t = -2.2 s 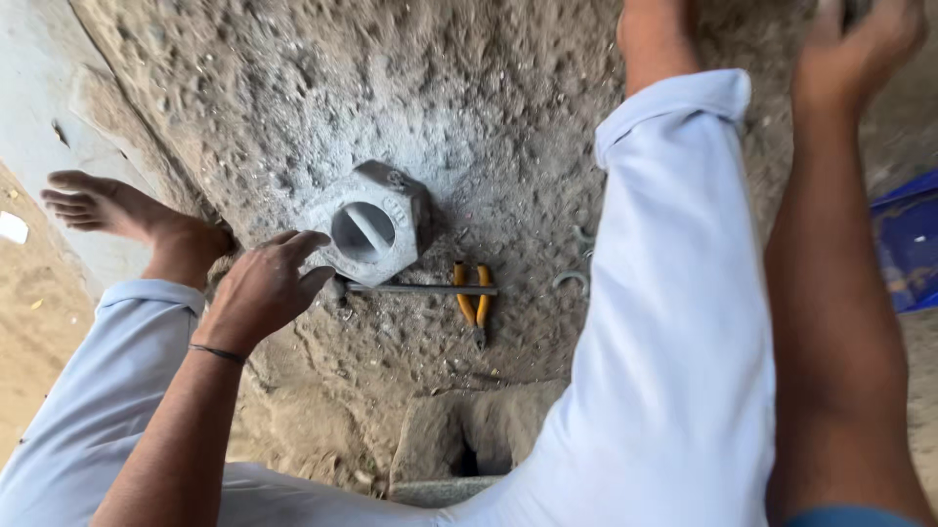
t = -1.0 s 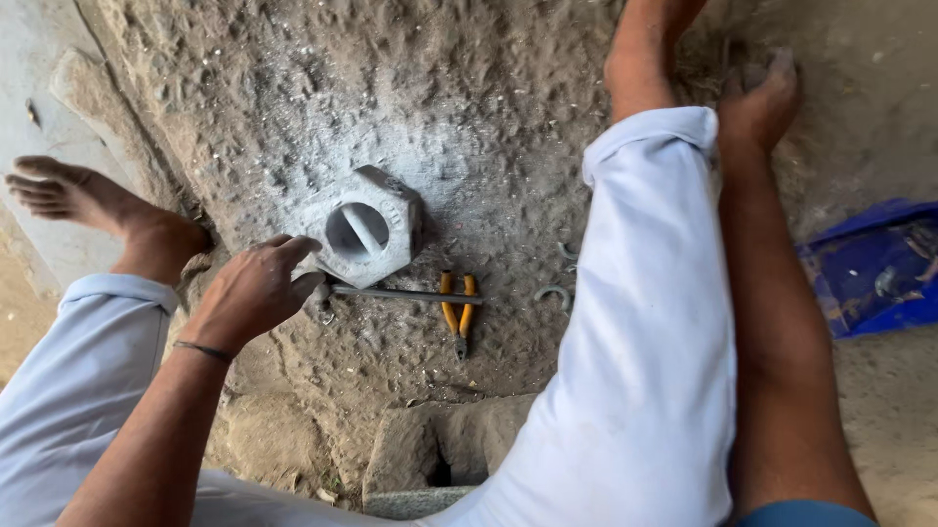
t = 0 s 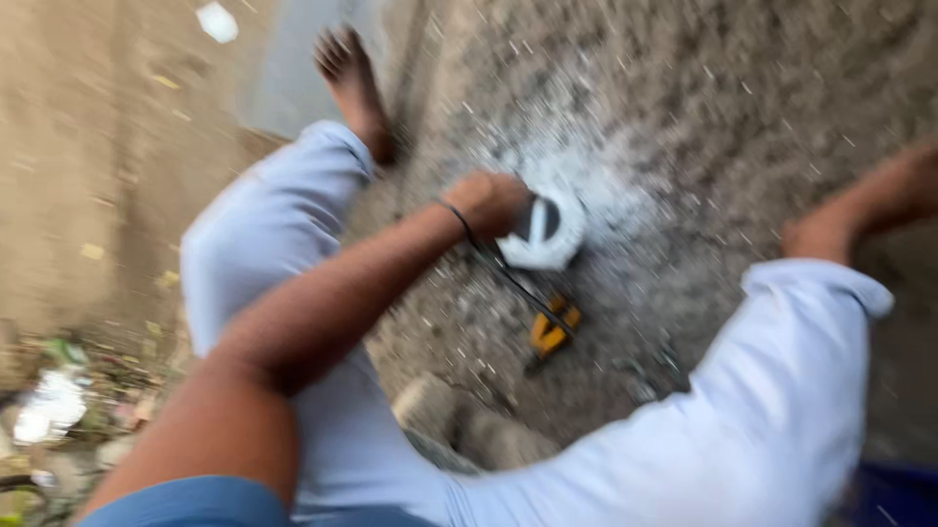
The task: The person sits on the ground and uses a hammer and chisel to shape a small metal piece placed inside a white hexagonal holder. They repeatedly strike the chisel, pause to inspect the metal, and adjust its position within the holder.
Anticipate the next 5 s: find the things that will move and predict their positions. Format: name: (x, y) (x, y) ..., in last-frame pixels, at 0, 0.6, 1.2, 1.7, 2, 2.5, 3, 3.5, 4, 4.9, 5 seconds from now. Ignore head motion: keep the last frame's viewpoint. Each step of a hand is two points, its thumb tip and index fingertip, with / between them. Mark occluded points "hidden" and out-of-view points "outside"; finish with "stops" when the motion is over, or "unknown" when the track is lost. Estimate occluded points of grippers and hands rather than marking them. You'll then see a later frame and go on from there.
thin metal rod with looped end: hidden hidden hidden hidden hidden hidden hidden (544, 201) (552, 159) (545, 140) (545, 164)
small dark piece of sandpaper: hidden hidden (621, 244) (579, 263) (598, 245) (623, 248) (604, 257) (579, 227) (581, 271) (578, 294) (578, 296)
left hand: (513, 224)/(512, 218) (546, 114)/(563, 111) (487, 114)/(495, 115) (496, 105)/(504, 102) (506, 120)/(516, 108) (514, 119)/(527, 113) (512, 143)/(516, 144) (550, 206)/(556, 175) (545, 178)/(570, 176) (541, 159)/(544, 156) (547, 180)/(544, 173)
right hand: (910, 144)/(924, 136) (853, 335)/(892, 327) (598, 246)/(604, 234) (575, 250)/(578, 246) (590, 243)/(593, 240) (594, 244)/(599, 240) (586, 254)/(593, 256) (555, 212)/(569, 211) (561, 266)/(569, 265) (554, 321)/(576, 309) (555, 300)/(576, 294)

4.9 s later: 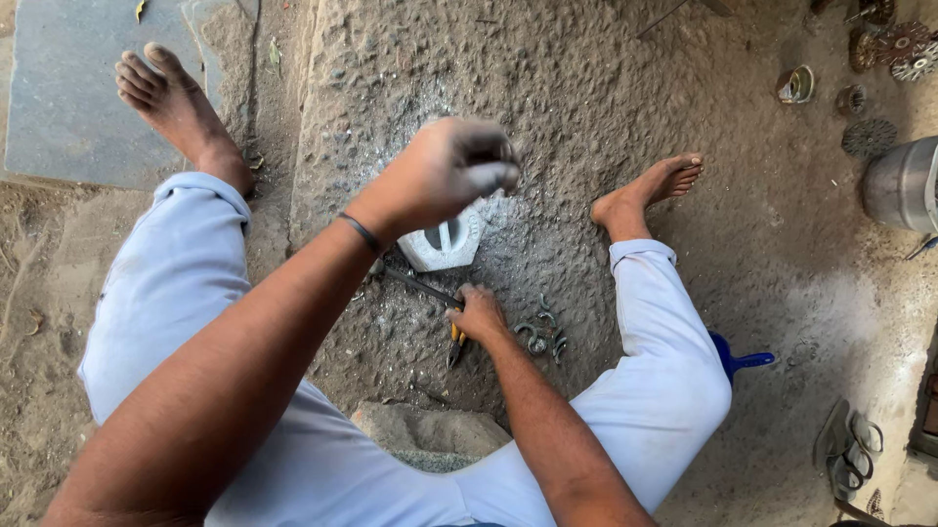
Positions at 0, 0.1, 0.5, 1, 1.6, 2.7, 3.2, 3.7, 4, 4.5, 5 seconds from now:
thin metal rod with looped end: (507, 158) (491, 176) (519, 203) hidden hidden hidden hidden hidden hidden hidden hidden
small dark piece of sandpaper: (468, 285) (466, 287) (535, 207) (481, 260) (472, 266) (477, 260) (499, 233) (504, 236) (509, 236) (493, 243) (500, 248)
left hand: (509, 173)/(504, 170) (495, 189)/(490, 184) (510, 190)/(503, 195) (467, 106)/(447, 101) (453, 108)/(452, 104) (443, 120)/(450, 113) (438, 120)/(437, 116) (442, 111)/(427, 121) (425, 120)/(428, 106) (429, 132)/(432, 122) (427, 130)/(429, 125)
right hand: (448, 315)/(461, 300) (449, 296)/(463, 286) (523, 191)/(528, 190) (473, 244)/(478, 243) (479, 250)/(479, 252) (474, 251)/(480, 250) (486, 228)/(489, 225) (495, 214)/(498, 216) (483, 223)/(490, 227) (491, 220)/(496, 222) (491, 221)/(496, 232)

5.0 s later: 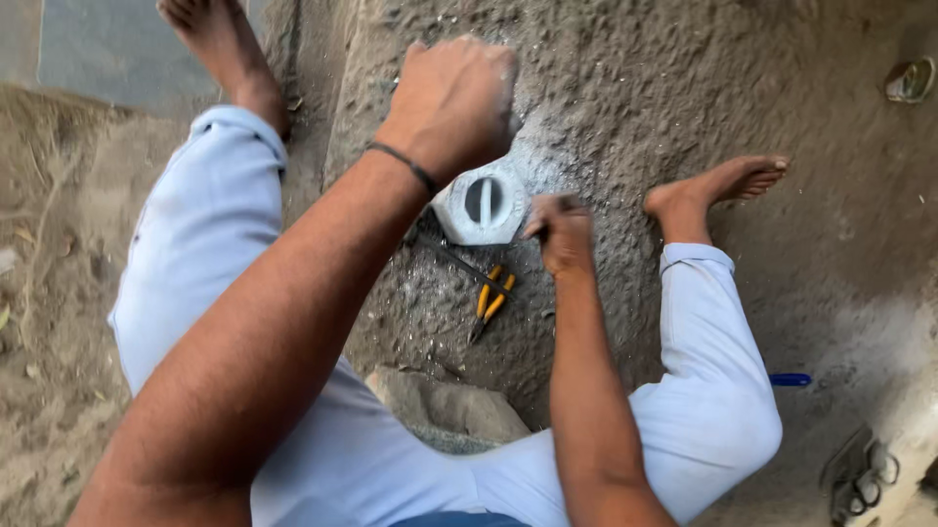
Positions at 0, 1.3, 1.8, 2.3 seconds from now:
thin metal rod with looped end: hidden (581, 156) (533, 144) (457, 178)
small dark piece of sandpaper: (541, 227) (501, 251) hidden hidden
left hand: (487, 92)/(491, 86) (591, 177)/(607, 160) (517, 158)/(537, 138) (436, 175)/(447, 172)
right hand: (536, 197)/(540, 210) (485, 256)/(494, 254) (456, 278)/(468, 263) (444, 294)/(450, 304)

